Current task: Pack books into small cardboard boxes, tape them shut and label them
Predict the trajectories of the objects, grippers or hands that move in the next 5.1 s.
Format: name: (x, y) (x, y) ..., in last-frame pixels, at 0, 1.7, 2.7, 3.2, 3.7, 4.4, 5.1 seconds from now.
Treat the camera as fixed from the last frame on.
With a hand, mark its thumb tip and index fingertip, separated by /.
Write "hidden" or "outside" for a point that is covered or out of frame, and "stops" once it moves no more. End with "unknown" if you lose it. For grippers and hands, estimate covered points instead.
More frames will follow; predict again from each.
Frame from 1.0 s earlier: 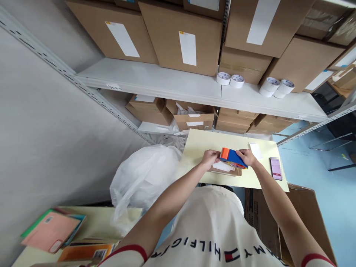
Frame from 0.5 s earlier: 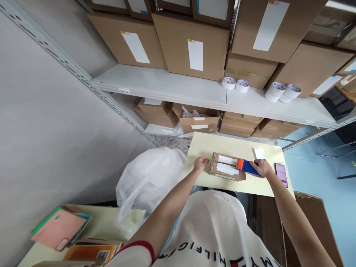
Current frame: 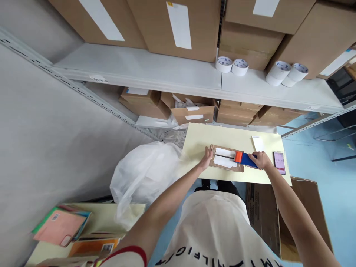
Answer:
small cardboard box: hidden (237, 156) (232, 158) (225, 160) (221, 151) (227, 148) (257, 138)
orange and blue tape dispenser with yellow roll: (247, 159) (253, 160) (261, 165) stops
right hand: (248, 154)/(253, 162) (247, 160)/(250, 160) (234, 171)/(241, 154) (233, 169)/(235, 161) (234, 158)/(235, 156) (236, 156)/(237, 154) (255, 168)/(257, 168)

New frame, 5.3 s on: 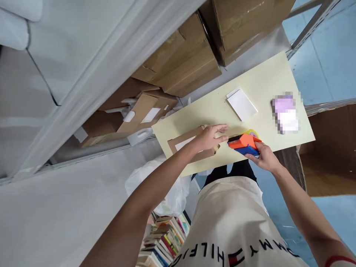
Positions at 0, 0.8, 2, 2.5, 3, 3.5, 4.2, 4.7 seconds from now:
small cardboard box: (192, 145) (189, 146) (197, 140) (199, 137) (200, 135) (194, 133) (194, 132) (195, 130)
orange and blue tape dispenser with yellow roll: (245, 144) (232, 166) (213, 129) (221, 135) (229, 161) (217, 135) (211, 134) (217, 153)
left hand: (228, 138)/(230, 127) (212, 137)/(208, 137) (198, 127)/(193, 115) (200, 127)/(194, 119) (187, 127)/(179, 121) (197, 134)/(192, 124) (185, 130)/(179, 116) (183, 125)/(180, 112)
right hand: (245, 153)/(250, 152) (234, 161)/(228, 169) (213, 115)/(219, 117) (226, 140)/(219, 123) (233, 167)/(231, 147) (223, 142)/(215, 126) (215, 139)/(209, 126) (221, 160)/(219, 141)

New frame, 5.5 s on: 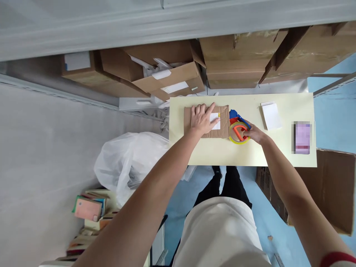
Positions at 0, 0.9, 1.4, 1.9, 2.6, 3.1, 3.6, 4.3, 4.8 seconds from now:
small cardboard box: (206, 122) (210, 125) (208, 126) (208, 126) (208, 126) (208, 127) (220, 145) (218, 141) (213, 144)
orange and blue tape dispenser with yellow roll: (239, 128) (240, 168) (237, 202) (308, 50) outside stops
left hand: (218, 118)/(213, 103) (210, 143)/(202, 121) (230, 223)/(221, 187) (280, 70)/(244, 50) outside (191, 140)/(191, 135) (199, 144)/(200, 142) (212, 150)/(214, 140) (242, 142)/(247, 135)
right hand: (241, 133)/(236, 119) (242, 178)/(246, 154) (228, 212)/(221, 207) (292, 116)/(335, 62) (284, 14)/outside (226, 149)/(226, 133) (237, 145)/(236, 139) (221, 152)/(226, 135) (270, 132)/(269, 117)

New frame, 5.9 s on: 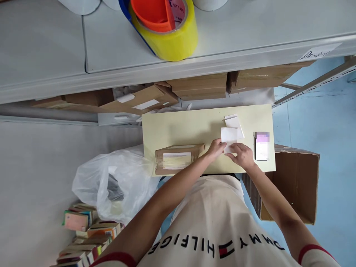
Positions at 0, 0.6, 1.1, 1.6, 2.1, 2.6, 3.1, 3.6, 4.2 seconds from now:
white adhesive label: (229, 139) (220, 127) (216, 133) (209, 126) (194, 180) (128, 243) (130, 251) (138, 253) (163, 238)
left hand: (227, 144)/(229, 144) (220, 130)/(217, 119) (219, 127)/(220, 132) (207, 118)/(209, 119) (185, 184)/(186, 175) (110, 252)/(137, 224) (112, 264)/(140, 231) (137, 250)/(152, 234) (166, 234)/(172, 224)
right hand: (231, 150)/(230, 147) (227, 132)/(228, 136) (227, 135)/(226, 137) (229, 138)/(241, 122) (205, 173)/(220, 160) (145, 231)/(145, 223) (149, 234)/(150, 225) (148, 239)/(152, 224) (173, 227)/(172, 218)

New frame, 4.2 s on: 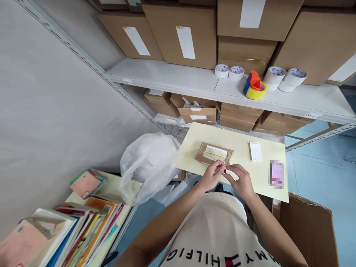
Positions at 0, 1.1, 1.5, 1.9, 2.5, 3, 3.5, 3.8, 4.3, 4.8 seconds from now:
white adhesive label: (224, 168) (222, 137) (197, 143) (212, 136) (210, 147) (212, 149) (214, 162) (212, 160) (214, 156) (214, 155)
left hand: (227, 166)/(224, 171) (178, 127)/(175, 129) (198, 140)/(204, 134) (185, 130)/(184, 132) (188, 115)/(187, 107) (206, 152)/(210, 153) (206, 158)/(204, 161) (204, 156)/(201, 152) (205, 152)/(203, 147) (207, 150)/(204, 149)
right hand: (224, 173)/(223, 169) (222, 139)/(223, 145) (205, 135)/(204, 141) (220, 137)/(220, 141) (218, 145)/(218, 150) (216, 154)/(215, 152) (223, 164)/(221, 165) (220, 163)/(219, 163) (221, 158)/(220, 159) (220, 159)/(220, 157)

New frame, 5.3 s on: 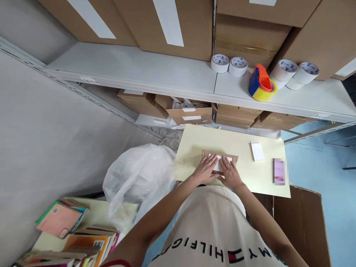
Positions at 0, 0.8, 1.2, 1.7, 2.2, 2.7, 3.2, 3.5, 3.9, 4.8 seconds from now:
small cardboard box: (219, 163) (219, 162) (218, 160) (218, 161) (231, 179) (266, 208) (290, 222) (293, 210) (293, 210) hidden
white adhesive label: (219, 163) (220, 163) (220, 161) (219, 164) (230, 185) (279, 220) (306, 237) hidden hidden hidden
left hand: (218, 173)/(219, 159) (209, 179)/(211, 164) (212, 166)/(211, 153) (205, 167)/(203, 155) (215, 177)/(218, 164) (268, 205)/(267, 188) (304, 228)/(303, 209) (301, 221)/(296, 199) (269, 201)/(264, 184) (138, 250)/(137, 237)
right hand: (217, 175)/(219, 160) (226, 180)/(227, 166) (225, 176)/(226, 163) (229, 173)/(238, 163) (246, 195)/(245, 189) (298, 244)/(295, 235) (307, 260)/(311, 257) (305, 245)/(305, 237) (296, 219)/(290, 208) (150, 231)/(156, 216)

